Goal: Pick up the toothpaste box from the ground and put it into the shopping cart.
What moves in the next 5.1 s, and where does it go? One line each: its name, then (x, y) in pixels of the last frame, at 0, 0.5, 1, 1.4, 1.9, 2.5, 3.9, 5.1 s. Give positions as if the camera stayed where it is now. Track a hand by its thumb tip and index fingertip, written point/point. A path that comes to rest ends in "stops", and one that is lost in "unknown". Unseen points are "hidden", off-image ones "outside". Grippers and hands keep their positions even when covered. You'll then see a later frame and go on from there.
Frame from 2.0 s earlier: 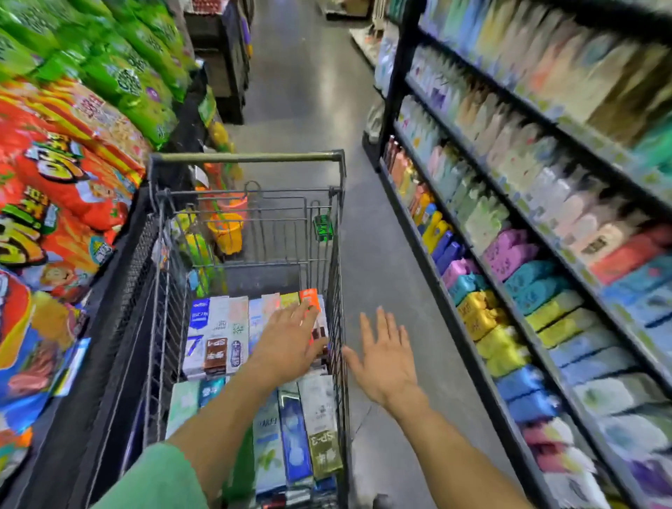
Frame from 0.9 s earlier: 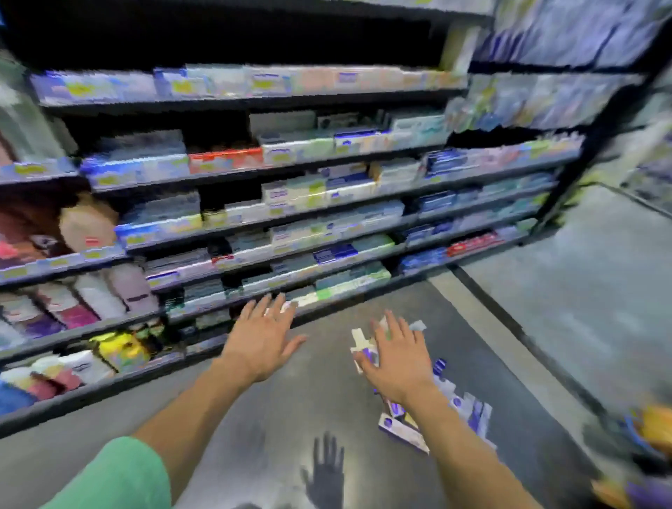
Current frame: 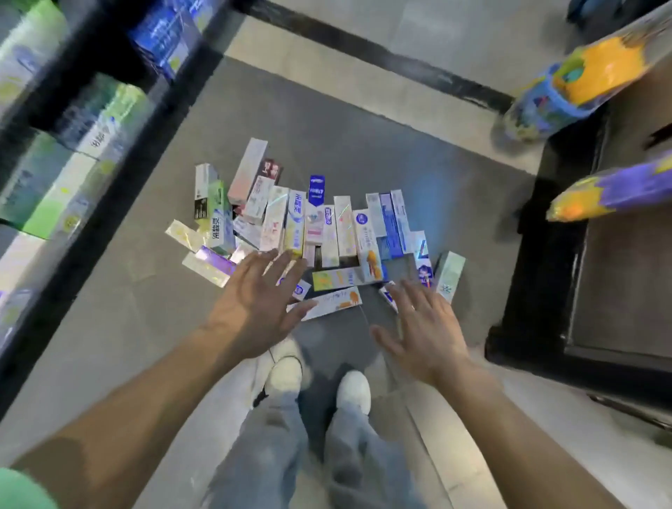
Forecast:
white and pink Saky tea toothpaste box: (248, 255) (248, 255) (262, 258) (263, 258) (274, 237) outside hidden hidden
white and blue toothpaste box with red lettering: (331, 303) (331, 303) (318, 306) (323, 314) (351, 285) hidden hidden hidden
left hand: (307, 299)/(291, 269) (298, 304)/(291, 284) (284, 295)/(284, 270) (274, 291)/(282, 270) (294, 267)/(265, 246) unknown
right hand: (375, 327)/(392, 296) (331, 320)/(336, 295) (334, 318)/(335, 296) (335, 330)/(338, 306) (340, 318)/(367, 287) unknown

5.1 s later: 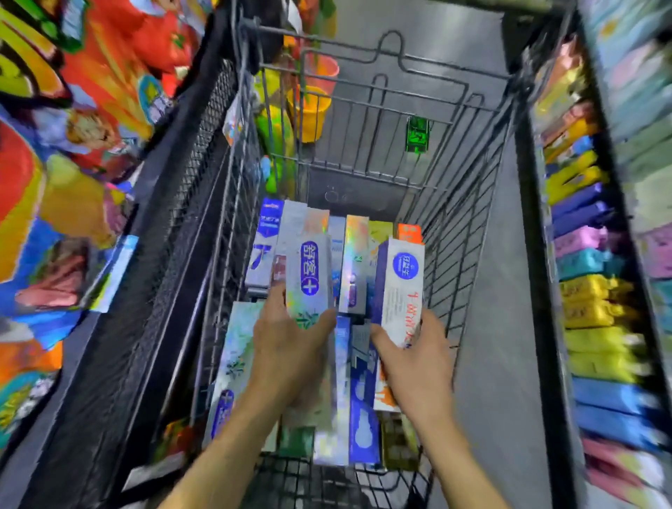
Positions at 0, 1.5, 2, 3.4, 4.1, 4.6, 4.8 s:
white and pink Saky tea toothpaste box: (310, 310) (361, 262) (374, 273) hidden hidden hidden hidden
white and blue toothpaste box with red lettering: (399, 320) (385, 263) (397, 270) hidden hidden hidden hidden
left hand: (330, 314)/(309, 287) (376, 250)/(354, 238) (396, 256)/(364, 217) unknown
right hand: (374, 330)/(390, 317) (393, 265)/(401, 246) (411, 272)/(425, 238) unknown

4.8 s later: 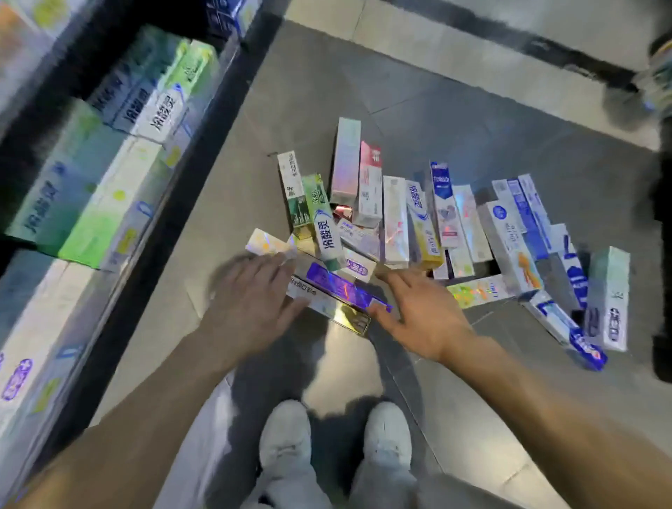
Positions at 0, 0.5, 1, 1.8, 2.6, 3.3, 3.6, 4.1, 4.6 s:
white and gold SP-3 toothpaste box: (320, 302) (320, 302) (327, 307) (501, 241) hidden hidden hidden hidden hidden
holographic white and purple toothpaste box with pink logo: (346, 290) (337, 283) (379, 272) (629, 239) hidden hidden hidden hidden hidden
left hand: (307, 292)/(287, 273) (297, 294)/(285, 272) (332, 325)/(333, 292) (502, 180)/(453, 222) unknown
right hand: (369, 305)/(380, 277) (343, 302)/(352, 284) (388, 272)/(386, 265) (619, 226)/(580, 220) unknown

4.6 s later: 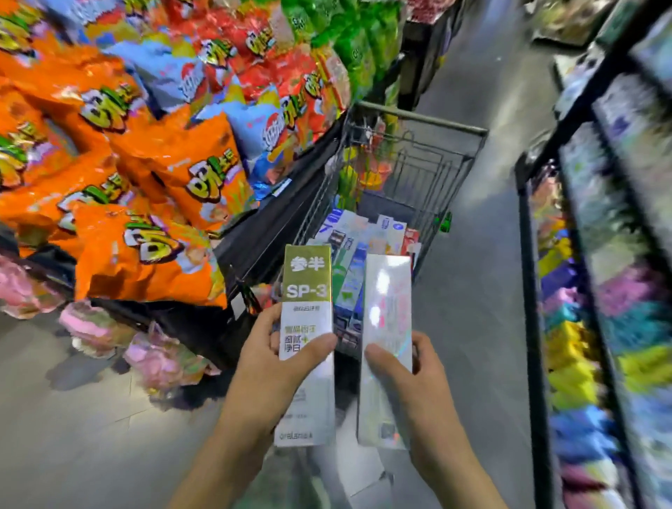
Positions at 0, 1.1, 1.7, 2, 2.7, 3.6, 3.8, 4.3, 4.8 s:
white and gold SP-3 toothpaste box: (307, 344) (331, 212) (341, 226) (342, 233) (354, 238) (355, 228) (355, 228) hidden hidden
holographic white and purple toothpaste box with pink logo: (385, 349) (372, 204) (366, 225) (366, 226) (366, 226) (366, 226) (366, 226) hidden hidden
left hand: (332, 341)/(312, 310) (345, 204)/(339, 205) (351, 221)/(344, 219) (353, 229)/(346, 225) (361, 229)/(349, 227) (367, 205)/(361, 199) (391, 216)/(395, 205) (587, 447)/(611, 403) unknown
right hand: (369, 355)/(381, 334) (359, 219)/(378, 213) (356, 234)/(375, 230) (360, 233)/(372, 230) (373, 233)/(387, 225) (387, 217)/(406, 213) (406, 212)/(437, 218) outside unknown

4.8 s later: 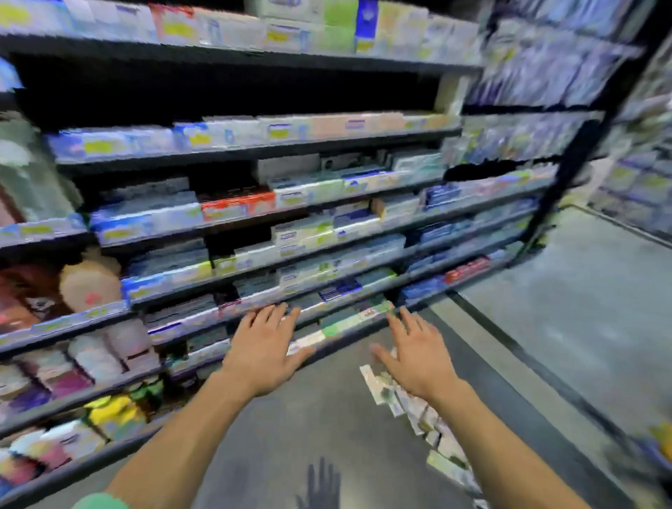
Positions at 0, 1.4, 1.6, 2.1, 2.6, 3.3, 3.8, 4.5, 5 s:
white and gold SP-3 toothpaste box: hidden (409, 321) (409, 321) (395, 354) (392, 356) (433, 292) (492, 205) (568, 201) (541, 262)
green and white toothpaste box: hidden (406, 345) (406, 345) (396, 370) (397, 371) (447, 308) (507, 223) (599, 213) (512, 300)
left hand: (311, 346)/(291, 317) (402, 317)/(394, 314) (401, 333)/(393, 332) (394, 360)/(388, 357) (392, 362)/(390, 363) (433, 300)/(433, 303) (502, 205)/(504, 213) (573, 196)/(585, 209) (527, 271)/(556, 305)
right hand: (369, 341)/(389, 312) (425, 326)/(439, 337) (413, 346)/(426, 351) (389, 369)/(399, 375) (389, 374)/(394, 376) (441, 307)/(444, 310) (497, 217)/(504, 234) (583, 216)/(608, 233) (500, 295)/(525, 339)

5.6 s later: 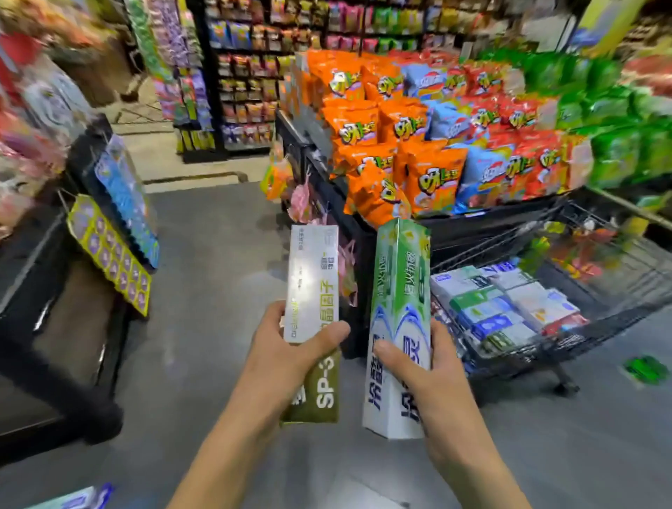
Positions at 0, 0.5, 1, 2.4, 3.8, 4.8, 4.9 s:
white and gold SP-3 toothpaste box: (312, 323) (462, 251) (485, 215) (501, 239) (507, 255) (499, 261) (499, 261)
green and white toothpaste box: (399, 329) (522, 274) (528, 233) (510, 261) stops
left hand: (351, 332)/(314, 311) (497, 263)/(463, 253) (499, 220)/(486, 219) (498, 250)/(498, 236) (502, 262)/(508, 246) (500, 268)/(505, 262) (502, 265)/(509, 258)
right hand: (367, 348)/(392, 315) (497, 280)/(519, 279) (504, 234)/(528, 242) (499, 259)/(509, 273) (508, 272)/(516, 271) (513, 261)/(521, 264) (516, 258)/(524, 263)

